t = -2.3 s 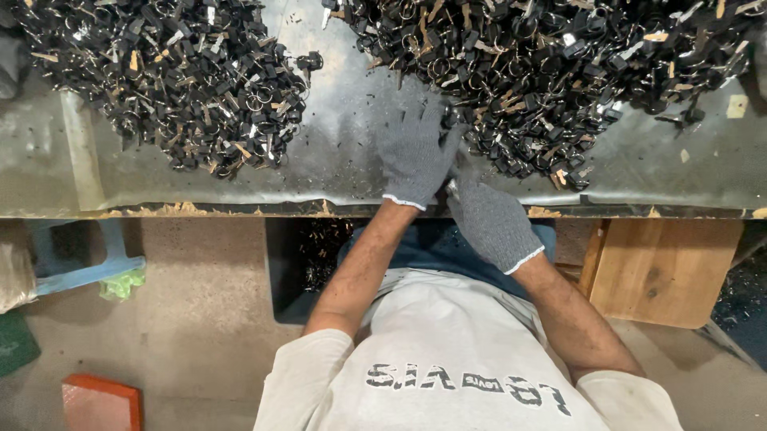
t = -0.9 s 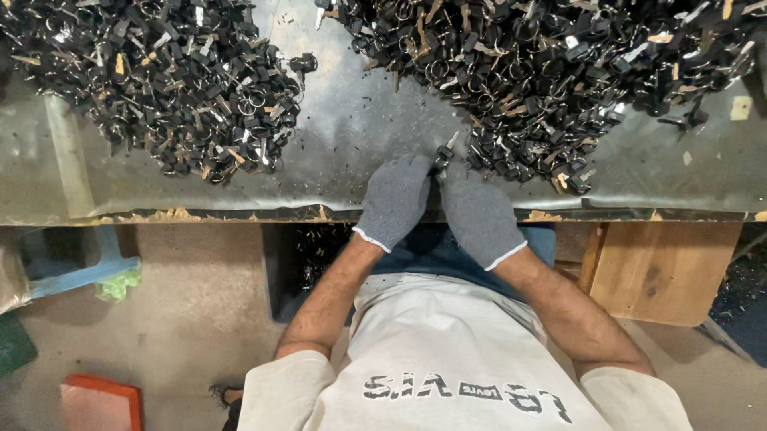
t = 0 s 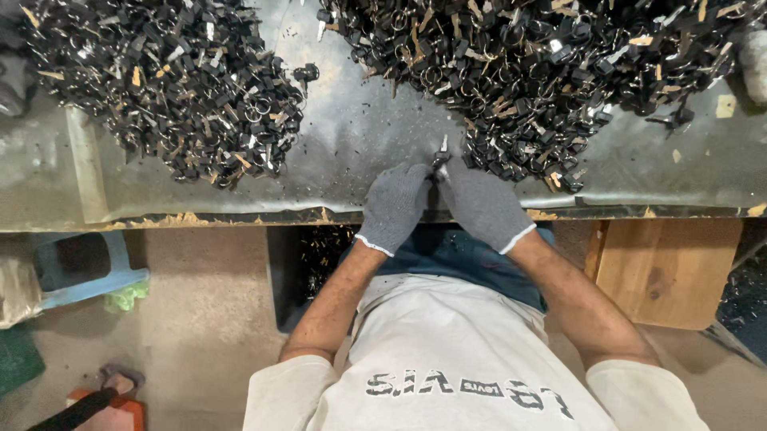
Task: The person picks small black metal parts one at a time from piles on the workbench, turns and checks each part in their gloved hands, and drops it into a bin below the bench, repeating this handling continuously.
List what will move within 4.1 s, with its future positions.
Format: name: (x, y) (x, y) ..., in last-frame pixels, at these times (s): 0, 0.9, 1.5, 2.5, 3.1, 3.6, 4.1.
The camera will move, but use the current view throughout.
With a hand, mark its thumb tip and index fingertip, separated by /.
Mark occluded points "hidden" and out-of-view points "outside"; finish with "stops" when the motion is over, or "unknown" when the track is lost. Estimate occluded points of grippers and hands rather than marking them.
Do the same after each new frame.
left hand: (426, 185)/(426, 173) (422, 182)/(425, 160) (430, 195)/(425, 196) (428, 176)/(422, 157) (425, 182)/(427, 170) (415, 178)/(415, 157) (453, 166)/(450, 146)
right hand: (442, 190)/(453, 180) (443, 183)/(457, 159) (450, 190)/(457, 185) (456, 197)/(473, 176) (452, 187)/(453, 172) (437, 194)/(448, 179) (449, 207)/(460, 192)

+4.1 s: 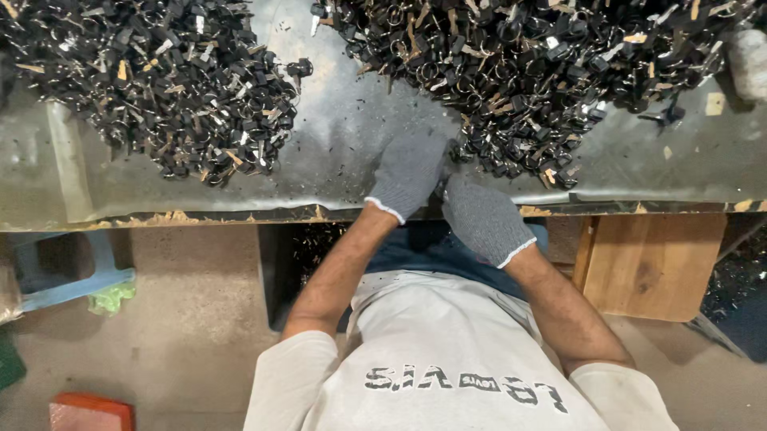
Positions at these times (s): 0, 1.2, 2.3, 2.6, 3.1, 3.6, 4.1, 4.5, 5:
black-headed keys on a ring: (454, 150) (438, 161) (436, 169) (429, 163) (432, 161) (427, 160) (416, 157) (420, 168) (420, 166)
left hand: (447, 164)/(444, 144) (419, 180)/(420, 171) (417, 187)/(412, 174) (421, 185)/(418, 179) (428, 163)/(423, 144) (415, 174)/(414, 157) (413, 177)/(410, 169) (411, 178)/(410, 167) (411, 174)/(415, 164)
right hand: (444, 205)/(455, 190) (451, 185)/(459, 171) (446, 191)/(454, 183) (433, 190)/(444, 177) (449, 184)/(458, 172) (452, 189)/(464, 176) (428, 182)/(437, 144) (430, 185)/(440, 156) (430, 179)/(435, 172)

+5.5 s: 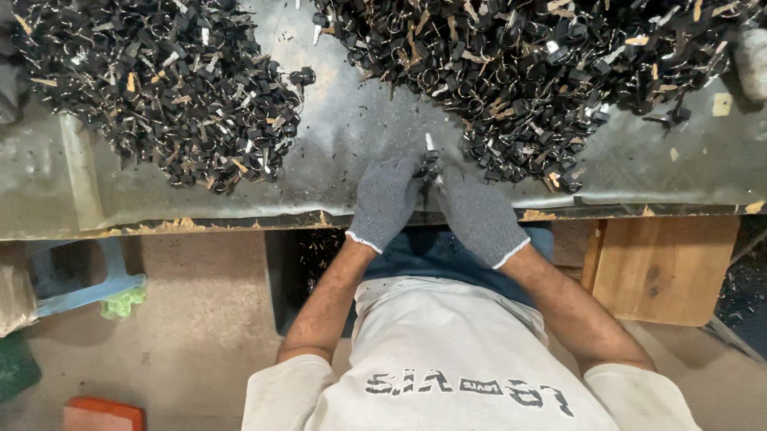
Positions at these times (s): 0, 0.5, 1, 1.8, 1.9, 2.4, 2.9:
right hand: (441, 190)/(453, 172) (445, 180)/(456, 182) (439, 192)/(449, 171) (450, 190)/(453, 183) (447, 191)/(450, 182) (446, 189)/(455, 176) (443, 196)/(449, 187)

